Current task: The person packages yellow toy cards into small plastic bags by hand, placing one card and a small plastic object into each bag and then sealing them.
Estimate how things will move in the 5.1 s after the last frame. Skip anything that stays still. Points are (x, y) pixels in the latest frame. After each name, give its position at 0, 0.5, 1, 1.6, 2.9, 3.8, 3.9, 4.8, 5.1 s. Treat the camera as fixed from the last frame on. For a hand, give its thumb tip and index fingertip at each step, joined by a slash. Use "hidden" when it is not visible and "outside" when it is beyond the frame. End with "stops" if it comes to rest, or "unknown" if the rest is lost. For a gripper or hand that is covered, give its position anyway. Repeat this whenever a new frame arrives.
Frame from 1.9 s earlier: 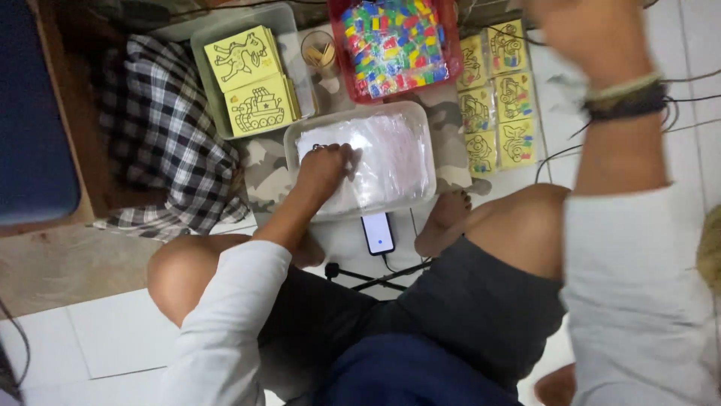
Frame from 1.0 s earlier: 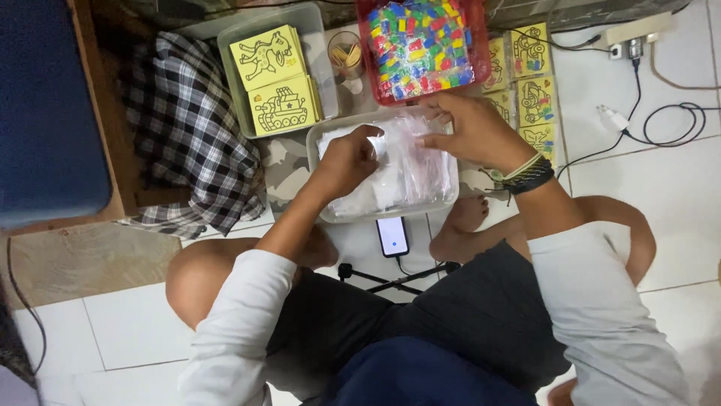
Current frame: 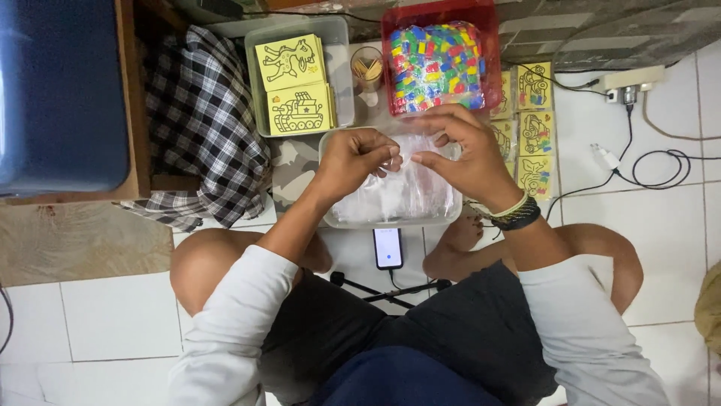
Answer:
clear plastic bag: (408, 152) (408, 150) (255, 71) (210, 62) (216, 65) (261, 52) (290, 76) (374, 130) (367, 133)
yellow tank card: (300, 111) (300, 111) (300, 111) (300, 111) hidden (375, 99) (389, 69) (411, 52) (400, 66)
left hand: (394, 152)/(396, 148) (397, 155)/(400, 148) (234, 68)/(235, 60) (199, 73)/(199, 61) (200, 74)/(199, 58) (252, 69)/(255, 59) (274, 76)/(277, 69) (364, 133)/(371, 123) (366, 131)/(372, 123)
right hand: (411, 157)/(414, 125) (414, 150)/(417, 146) (343, 122)/(337, 111) (314, 102)/(299, 80) (319, 101)/(314, 101) (394, 84)/(387, 41) (420, 63)/outside (454, 46)/(468, 31) (436, 54)/(442, 21)

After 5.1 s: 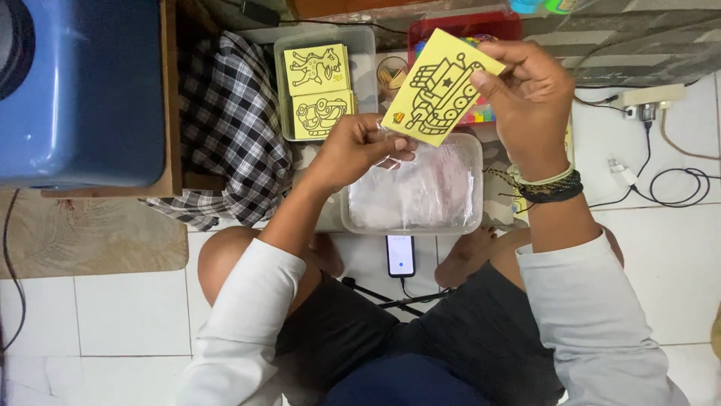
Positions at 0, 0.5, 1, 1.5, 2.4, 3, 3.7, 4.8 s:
clear plastic bag: (403, 147) (401, 141) (396, 140) (402, 122) (358, 93) (362, 96) (383, 104) (402, 118)
yellow tank card: (443, 88) (427, 105) (391, 154) (394, 137) (355, 107) (360, 112) (379, 120) (397, 131)
small multicolored packet: hidden hidden hidden hidden hidden (464, 83) (473, 43) (419, 117)
left hand: (403, 145)/(408, 138) (398, 140)/(403, 135) (395, 133)/(399, 124) (386, 129)/(392, 118) (342, 100)/(345, 92) (347, 103)/(351, 97) (369, 114)/(369, 113) (389, 128)/(395, 120)
right hand: (476, 79)/(486, 51) (461, 89)/(467, 75) (411, 144)/(411, 129) (434, 104)/(438, 100) (451, 98)/(444, 93) (465, 93)/(461, 82) (479, 47)/(488, 35) (424, 101)/(417, 80)

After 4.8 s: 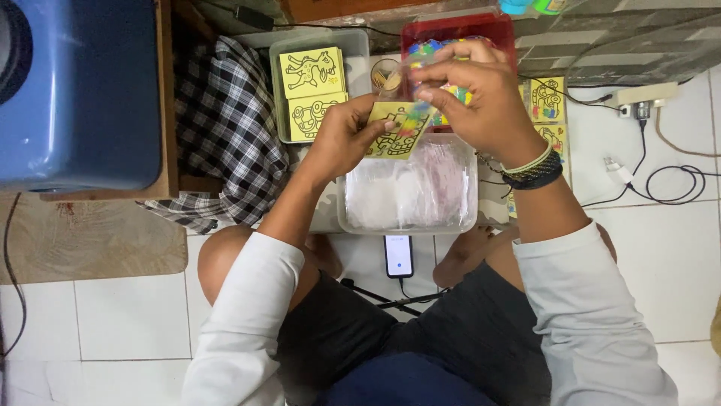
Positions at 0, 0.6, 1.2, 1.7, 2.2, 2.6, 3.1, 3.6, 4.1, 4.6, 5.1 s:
clear plastic bag: (401, 116) (347, 70) (310, 64) (316, 69) (321, 70) (352, 82) (415, 113) (416, 122) (394, 99) (404, 104) (407, 109)
yellow tank card: (397, 130) (345, 76) (309, 70) (313, 72) (318, 74) (351, 95) (408, 128) (411, 134) (391, 111) (400, 117) (403, 124)
small multicolored packet: (418, 115) (368, 86) (327, 84) (327, 84) (333, 87) (361, 110) (414, 137) (421, 146) (408, 125) (419, 126) (421, 136)
wooden toothpick: hidden hidden hidden hidden (386, 64) (452, 42) (444, 93) hidden hidden hidden hidden
left hand: (388, 126)/(394, 119) (334, 76)/(330, 55) (292, 67)/(289, 48) (296, 69)/(291, 53) (302, 68)/(293, 41) (337, 90)/(338, 78) (397, 124)/(398, 113) (402, 128)/(402, 126) (381, 103)/(385, 88) (391, 104)/(397, 91) (378, 89)/(379, 73)
right hand: (422, 99)/(415, 78) (451, 60)/(451, 36) (394, 89)/(396, 71) (402, 75)/(398, 66) (394, 64)/(398, 65) (480, 36)/(490, 34) (453, 86)/(460, 85) (431, 108)/(432, 108) (482, 64)/(487, 83) (425, 88)/(426, 89) (433, 78)/(426, 96)

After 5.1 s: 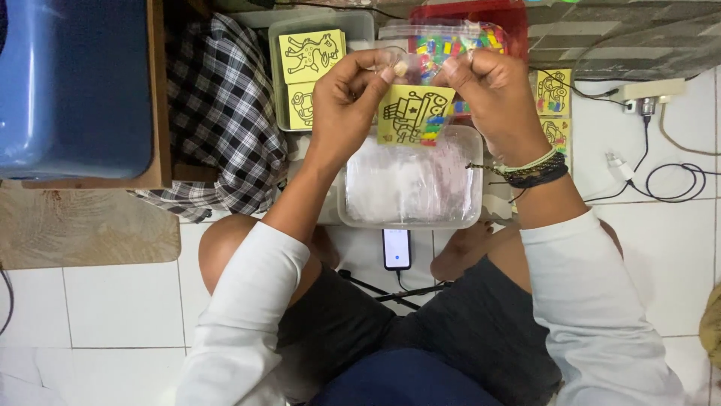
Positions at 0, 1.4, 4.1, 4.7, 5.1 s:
clear plastic bag: (419, 99) (410, 90) (607, 149) (531, 167) (559, 132)
yellow tank card: (415, 115) (406, 99) (607, 149) (531, 167) (559, 132)
small multicolored packet: (433, 129) (425, 114) (620, 157) (542, 173) (569, 139)
left hand: (389, 76)/(390, 59) (390, 87)/(395, 55) (364, 125)/(368, 105) (370, 138)/(373, 111) (351, 138)/(354, 112)
right hand: (449, 67)/(440, 86) (434, 87)/(435, 59) (590, 167)/(591, 165) (517, 174)/(519, 173) (542, 142)/(547, 140)

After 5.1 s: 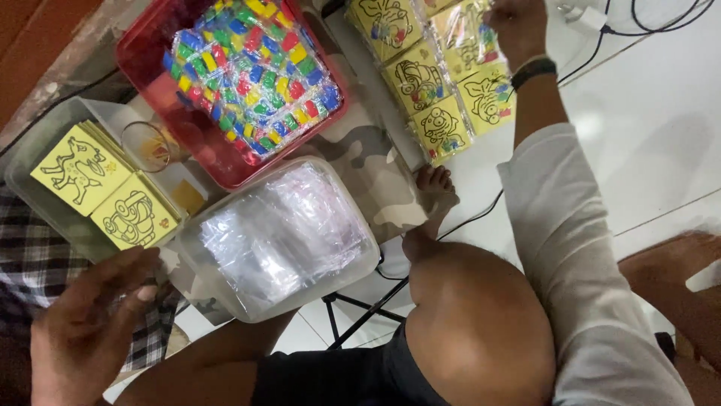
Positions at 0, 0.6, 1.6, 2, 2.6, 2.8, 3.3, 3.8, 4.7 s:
clear plastic bag: (470, 36) (467, 38) (450, 57) stops
yellow tank card: (470, 36) (467, 38) (450, 57) stops
small multicolored packet: (489, 43) (485, 43) (469, 59) stops
clear plastic bag: hidden hidden hidden hidden (188, 281) (217, 276) (214, 274) (232, 269) outside
left hand: (150, 302)/(136, 260) (168, 294)/(157, 255) (290, 240)/(276, 215) (285, 207)/(281, 207) (156, 297)/(151, 296) (206, 299)/(202, 267) (206, 274)/(204, 270) (224, 269)/(217, 254) outside

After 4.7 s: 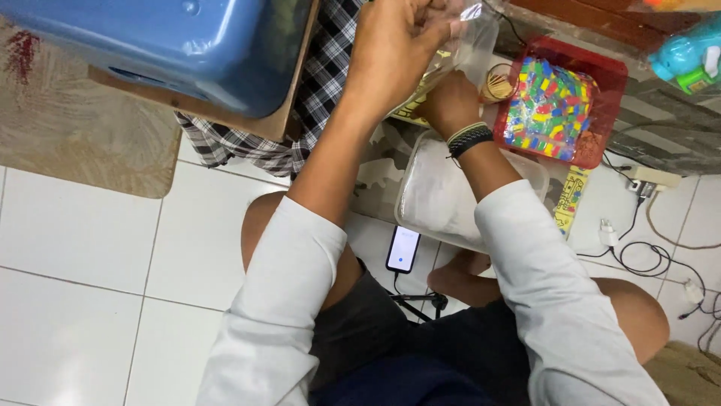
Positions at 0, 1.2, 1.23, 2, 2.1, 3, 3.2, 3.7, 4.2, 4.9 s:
clear plastic bag: (462, 28) (537, 109) (539, 120) (543, 165) (540, 165) (533, 174) (536, 174) (549, 174) (539, 164) (560, 157)
yellow car card: (411, 109) (688, 106) (686, 112) (674, 128) (667, 130) (587, 162) (588, 160) (565, 170) (586, 145) (548, 173)
left hand: (453, 27)/(450, 18) (520, 118)/(528, 106) (522, 124)/(532, 113) (525, 165)/(531, 158) (525, 165)/(530, 157) (526, 167)/(527, 164) (529, 167)/(530, 161) (551, 156)/(532, 166) (533, 160)/(545, 139) (546, 157)/(549, 150)
right hand: (418, 114)/(437, 94) (713, 118)/outside (718, 118)/outside (701, 119)/outside (694, 120)/(716, 116) (613, 140)/(601, 132) (614, 140)/(604, 128) (587, 145)/(591, 138) (599, 143)/(611, 128) (593, 154)/(589, 142)

